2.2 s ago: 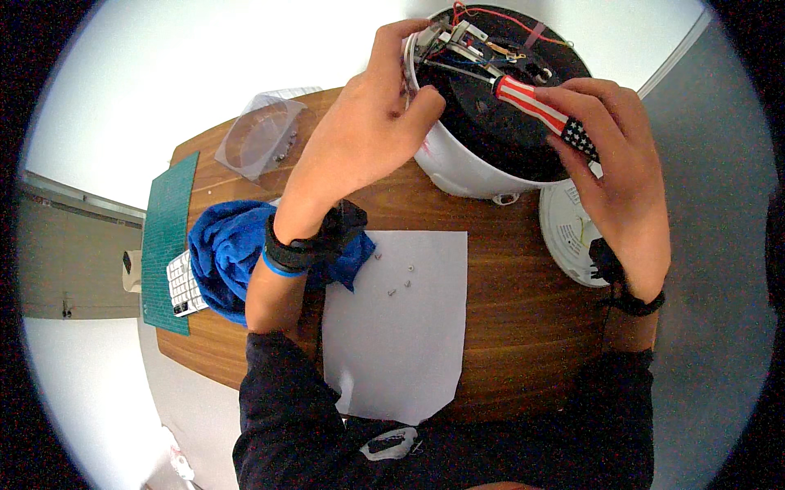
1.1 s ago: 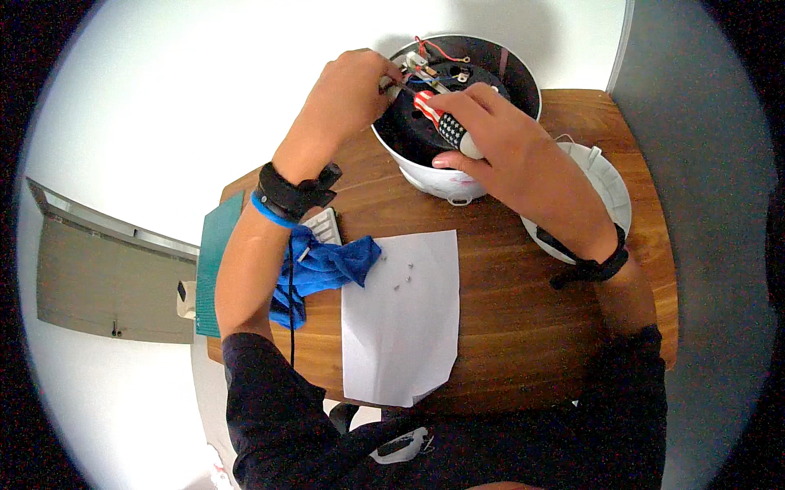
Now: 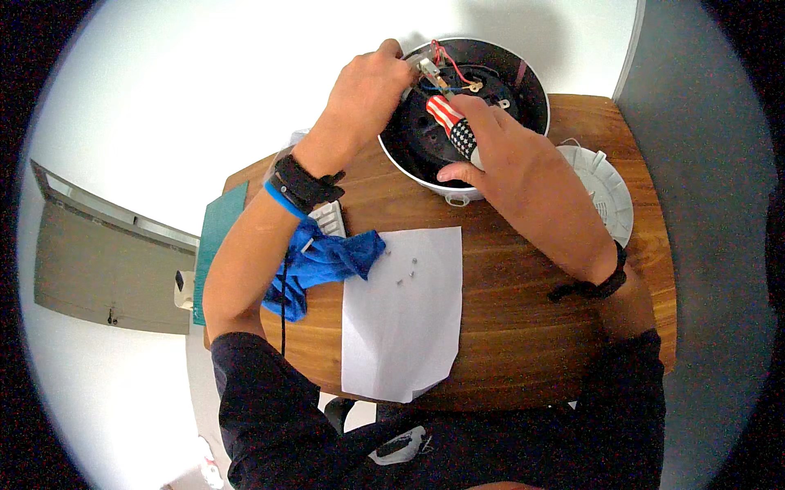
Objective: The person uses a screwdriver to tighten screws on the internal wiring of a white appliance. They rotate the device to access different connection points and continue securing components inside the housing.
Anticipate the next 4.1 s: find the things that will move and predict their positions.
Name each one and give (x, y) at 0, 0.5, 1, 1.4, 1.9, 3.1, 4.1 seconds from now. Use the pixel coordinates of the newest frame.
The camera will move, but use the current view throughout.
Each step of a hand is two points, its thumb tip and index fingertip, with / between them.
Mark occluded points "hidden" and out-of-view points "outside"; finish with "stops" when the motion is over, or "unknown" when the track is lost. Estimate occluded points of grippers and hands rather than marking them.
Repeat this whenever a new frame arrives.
right hand: (447, 166)/(458, 108) (480, 140)/(461, 110) (473, 146)/(451, 113) (455, 172)/(454, 124) (457, 157)/(454, 138) (462, 148)/(452, 114) (461, 144)/(448, 111)

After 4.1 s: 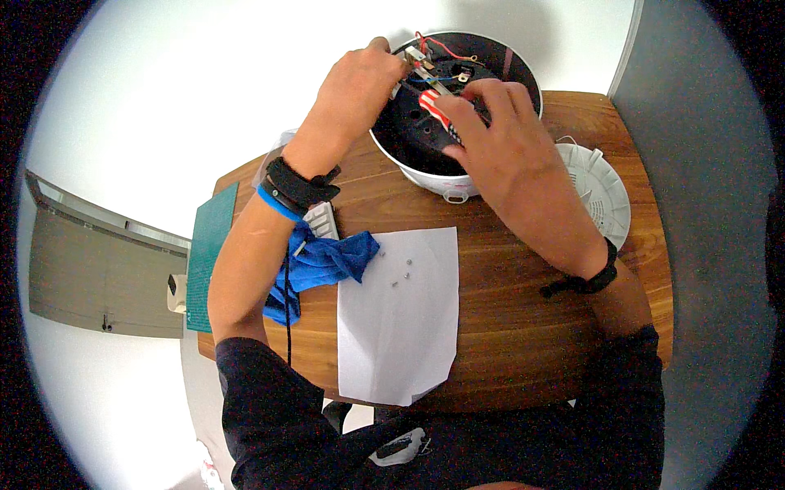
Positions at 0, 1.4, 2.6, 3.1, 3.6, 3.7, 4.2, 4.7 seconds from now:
flag-pattern screwdriver: (434, 108) (443, 111) (475, 117) (452, 185) (410, 225) (404, 227) (414, 228) (418, 233)
white floral rice cooker body: (455, 116) (457, 117) (478, 124) stops
left hand: (385, 77)/(394, 71) (383, 77)/(392, 68) (392, 92)/(396, 80) (389, 254)/(397, 244) (354, 253)/(362, 234) (351, 253)/(359, 232) (360, 254)/(376, 231) (402, 199)/(419, 153)
right hand: (457, 142)/(444, 108) (469, 149)/(446, 126) (488, 136)/(482, 106) (488, 209)/(458, 188) (452, 246)/(409, 237) (437, 249)/(402, 243) (438, 247)/(430, 239) (462, 127)/(462, 104)

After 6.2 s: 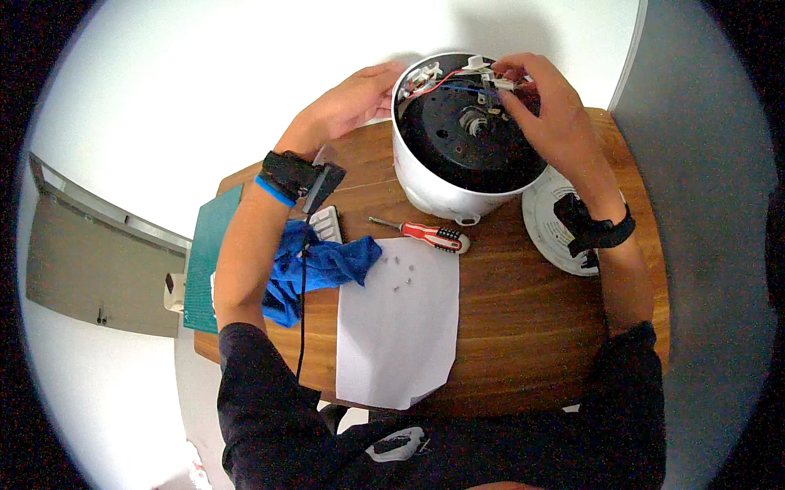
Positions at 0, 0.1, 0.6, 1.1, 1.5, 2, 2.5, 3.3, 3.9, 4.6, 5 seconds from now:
flag-pattern screwdriver: (423, 233) (423, 233) (423, 233) (423, 233) (423, 233) (423, 233) (429, 234) (495, 261) (487, 121) (484, 120) (462, 124)
white control panel: hidden hidden (380, 107) (377, 107) (385, 110) (396, 114) (391, 116) (370, 107) (376, 106) (375, 101) (381, 99)
metal switch lever assembly with wires: (488, 76) (483, 79) (445, 86) (433, 98) (434, 94) (442, 94) stops
left hand: (405, 69)/(420, 79) (404, 77)/(415, 84) (397, 105)/(407, 93) (393, 103)/(401, 92) (388, 90)/(404, 86) (416, 143)/(418, 76) (411, 153)/(416, 76) (397, 154)/(395, 81) (397, 158)/(399, 84) (404, 159)/(399, 79) (411, 170)/(411, 83)
right hand: (505, 92)/(501, 65) (502, 97)/(495, 68) (476, 122)/(454, 87) (472, 132)/(445, 105) (471, 130)/(448, 100) (456, 280)/(436, 255) (447, 262)/(436, 235) (560, 300)/(512, 246) (518, 147)/(502, 112) (508, 144)/(496, 111) (488, 154)/(476, 119)

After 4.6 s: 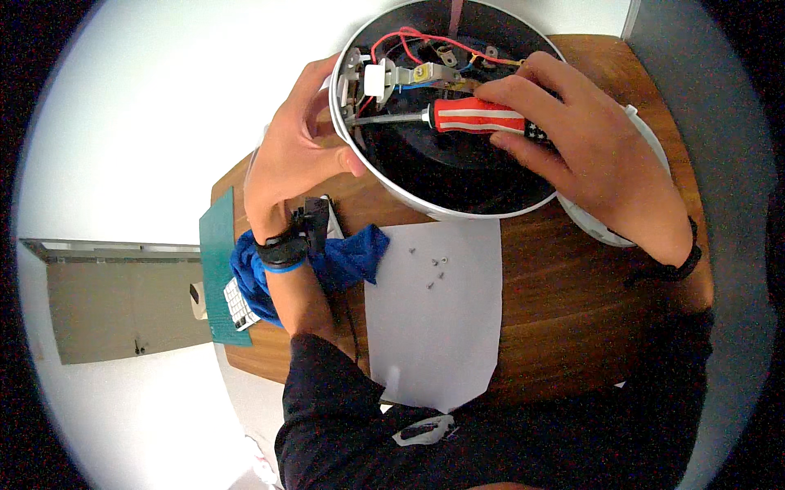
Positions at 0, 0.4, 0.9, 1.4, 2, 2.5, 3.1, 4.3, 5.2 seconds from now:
flag-pattern screwdriver: (472, 116) (444, 134) (494, 128) (661, 216) (449, 233) (454, 220) stops
white floral rice cooker body: (451, 110) (473, 116) (467, 112) (434, 131) (415, 146) stops
white control panel: (326, 100) (334, 98) (341, 110) (331, 116) hidden hidden (348, 108) hidden (350, 155)
left hand: (379, 171)/(352, 58) (390, 188)/(367, 62) (390, 176)/(363, 68) (374, 173)/(346, 56) (354, 132)/(313, 46) (369, 133)/(337, 45) (402, 149)/(357, 40) (414, 155)/(358, 58) (394, 140)/(392, 127)
right hand: (509, 132)/(488, 91) (483, 154)/(461, 111) (541, 145)/(526, 107) (657, 211)/(648, 159) (490, 253)/(456, 236) (435, 284)/(411, 259) (451, 264)/(434, 252) (448, 265)/(441, 256) (444, 273)/(427, 265)

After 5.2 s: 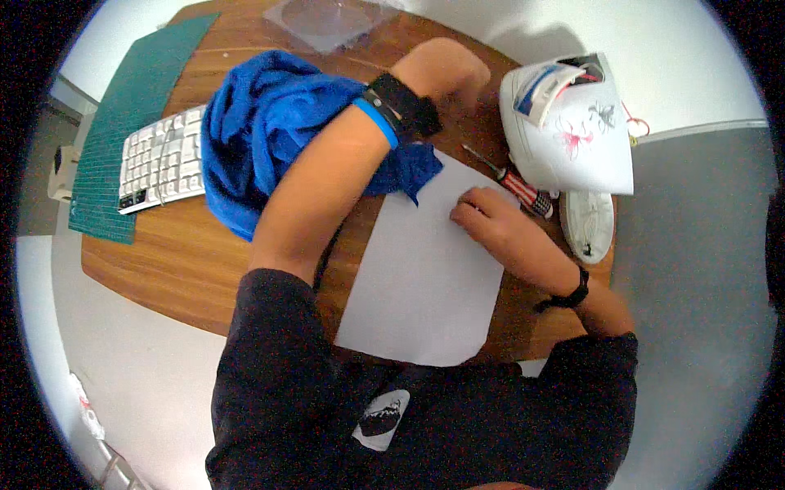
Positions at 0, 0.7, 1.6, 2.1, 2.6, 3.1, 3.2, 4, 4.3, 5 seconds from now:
white floral rice cooker body: (568, 126) (568, 126) (568, 126) (568, 126) (568, 126) (589, 121) (592, 124) (582, 124) (585, 121) (597, 134)
metal switch lever assembly with wires: (623, 122) (623, 122) (623, 122) (623, 122) (623, 122) (623, 122) (618, 121) (616, 145) (629, 115) (632, 123)
bunch of small screws: (459, 214) (391, 11) (321, 18) (321, 18) (321, 18) hidden hidden hidden hidden hidden
left hand: (463, 94)/(467, 84) (468, 108)/(470, 90) (432, 128)/(437, 118) (440, 156)/(445, 144) (442, 153)/(442, 138) (489, 114)/(497, 77) (519, 84)/(526, 41) (514, 100)/(539, 68) (506, 97)/(531, 56) (541, 157)/(570, 102)
right hand: (473, 228)/(459, 213) (397, 24)/(393, 11) (354, 14)/(351, 9) (375, 62)/(370, 56) outside (611, 158)/(625, 108) (592, 180)/(621, 118) (609, 155)/(620, 128) (624, 127)/(629, 115) (634, 137)/(641, 114)

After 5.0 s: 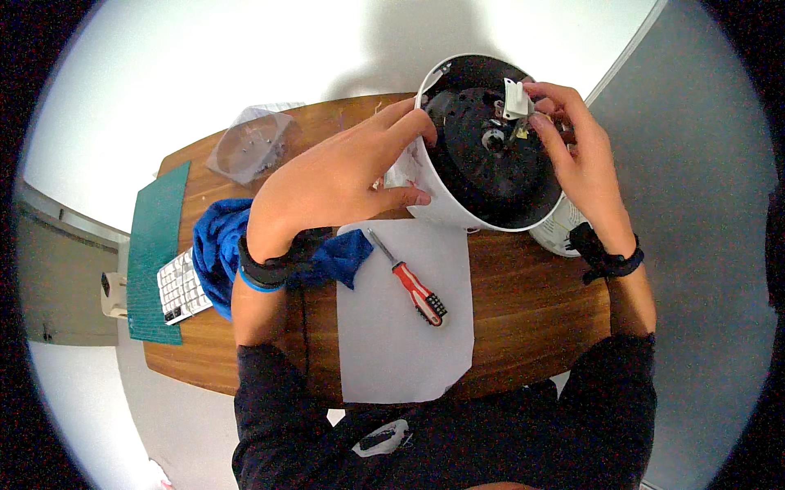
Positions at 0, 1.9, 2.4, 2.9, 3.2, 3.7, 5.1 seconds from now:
white floral rice cooker body: (481, 145) (465, 134) (461, 134) (466, 133) (462, 124) (450, 119) (437, 124)
metal switch lever assembly with wires: (516, 108) (512, 109) (504, 109) (510, 104) (513, 82) hidden hidden
left hand: (420, 204)/(433, 134) (412, 182)/(409, 134) (413, 187)/(421, 140) (417, 182)/(442, 132) (390, 144)/(397, 91) (393, 173)/(387, 100) (388, 135)/(389, 64)
right hand: (533, 119)/(529, 88) (508, 108)/(519, 87) (482, 115)/(503, 93) (514, 102)/(510, 89) (538, 89)/(529, 71) (475, 103)/(476, 92) (499, 72)/(495, 73)

